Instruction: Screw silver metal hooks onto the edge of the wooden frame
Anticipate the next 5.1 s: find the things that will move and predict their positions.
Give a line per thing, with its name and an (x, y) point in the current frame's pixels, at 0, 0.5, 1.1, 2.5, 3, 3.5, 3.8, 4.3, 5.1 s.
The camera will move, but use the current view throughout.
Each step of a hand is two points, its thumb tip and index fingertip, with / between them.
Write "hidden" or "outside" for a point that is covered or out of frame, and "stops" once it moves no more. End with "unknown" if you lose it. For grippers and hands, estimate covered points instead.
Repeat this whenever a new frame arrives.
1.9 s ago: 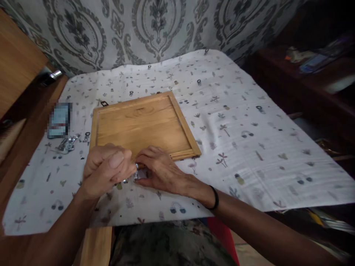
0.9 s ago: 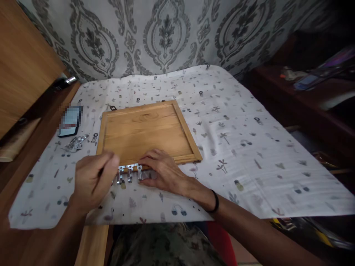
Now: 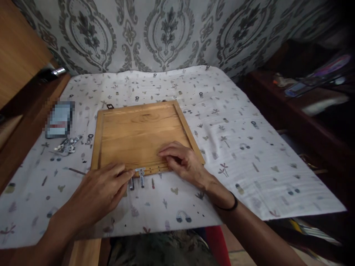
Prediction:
yellow-handled screwdriver: (82, 173) (55, 185) (33, 184) (56, 155) (104, 164) (77, 163) (60, 162) (81, 166) (80, 180)
silver metal hook: hidden (56, 143) (57, 140) (63, 150) (120, 185) (144, 183) (146, 180) (147, 181) (153, 182)
left hand: (125, 178)/(133, 174) (97, 173)/(106, 170) (66, 153)/(72, 153) (67, 146)/(68, 159) (125, 166)/(119, 176) (54, 134)/(74, 149) (33, 144)/(38, 150) (72, 181)/(81, 182) (145, 166)/(149, 167)
right hand: (167, 157)/(157, 158) (169, 148)/(163, 150) (166, 148)/(162, 152) (156, 160)/(154, 156) (135, 182)/(130, 173) (150, 185)/(151, 187) (153, 182)/(155, 187) (152, 187)/(155, 190) (146, 187)/(152, 191)

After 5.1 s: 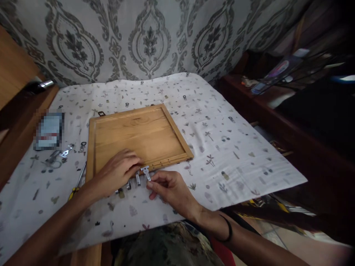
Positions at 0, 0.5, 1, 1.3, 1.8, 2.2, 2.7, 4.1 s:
left hand: (140, 165)/(144, 166) (143, 165)/(142, 172) (143, 165)/(140, 173) (144, 164)/(144, 171) (145, 164)/(146, 168) (144, 164)/(145, 169) (143, 164)/(141, 172) (73, 153)/(81, 153)
right hand: (142, 182)/(149, 188) (141, 180)/(146, 187) (145, 183)/(147, 188) (148, 183)/(145, 189) (148, 183)/(145, 189) (157, 175)/(151, 180) (154, 173)/(145, 168) (154, 172)/(144, 172)

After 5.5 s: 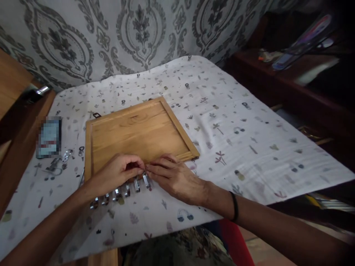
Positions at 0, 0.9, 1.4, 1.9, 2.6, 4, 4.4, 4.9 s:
left hand: (144, 170)/(142, 173) (147, 171)/(143, 173) (146, 171)/(143, 171) (148, 171)/(140, 172) (146, 171)/(141, 172) (78, 160)/(83, 161) (83, 164)/(81, 164) (142, 175)/(140, 179)

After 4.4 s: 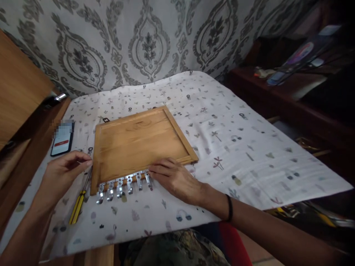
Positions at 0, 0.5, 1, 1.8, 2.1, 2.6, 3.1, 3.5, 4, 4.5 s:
left hand: (94, 161)/(91, 161) (145, 173)/(143, 177) (142, 170)/(140, 175) (145, 211)/(147, 218) (149, 213)/(147, 220) (144, 214)/(153, 210) (136, 225)/(153, 218) (141, 202)/(149, 203) (149, 172)/(145, 173) (148, 173)/(145, 171)

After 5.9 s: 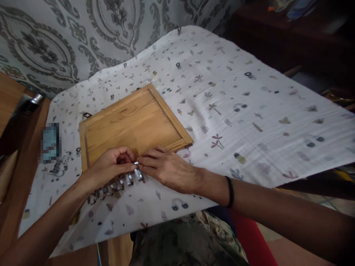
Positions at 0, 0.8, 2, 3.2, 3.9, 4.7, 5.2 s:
yellow-handled screwdriver: (76, 216) (76, 216) (76, 216) hidden (65, 171) (89, 172) (99, 166)
left hand: (139, 166)/(132, 163) (138, 167)/(133, 163) (46, 187)/(48, 189) unknown

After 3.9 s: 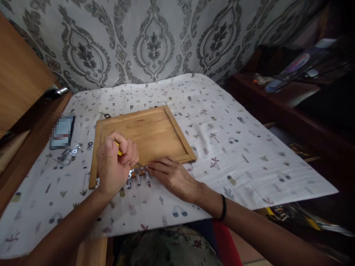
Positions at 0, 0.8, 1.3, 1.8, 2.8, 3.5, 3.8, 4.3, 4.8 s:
yellow-handled screwdriver: (121, 152) (134, 158) (139, 156) (144, 160) (144, 163) (142, 159) (141, 159) (139, 159) (137, 155)
left hand: (113, 135)/(122, 156) (134, 139)/(132, 160) (136, 136)/(140, 144) (142, 129)/(143, 135) (155, 144)/(157, 137) (144, 127)/(143, 130) (151, 129)/(153, 125) (151, 141)/(157, 127) (140, 127)/(138, 141)

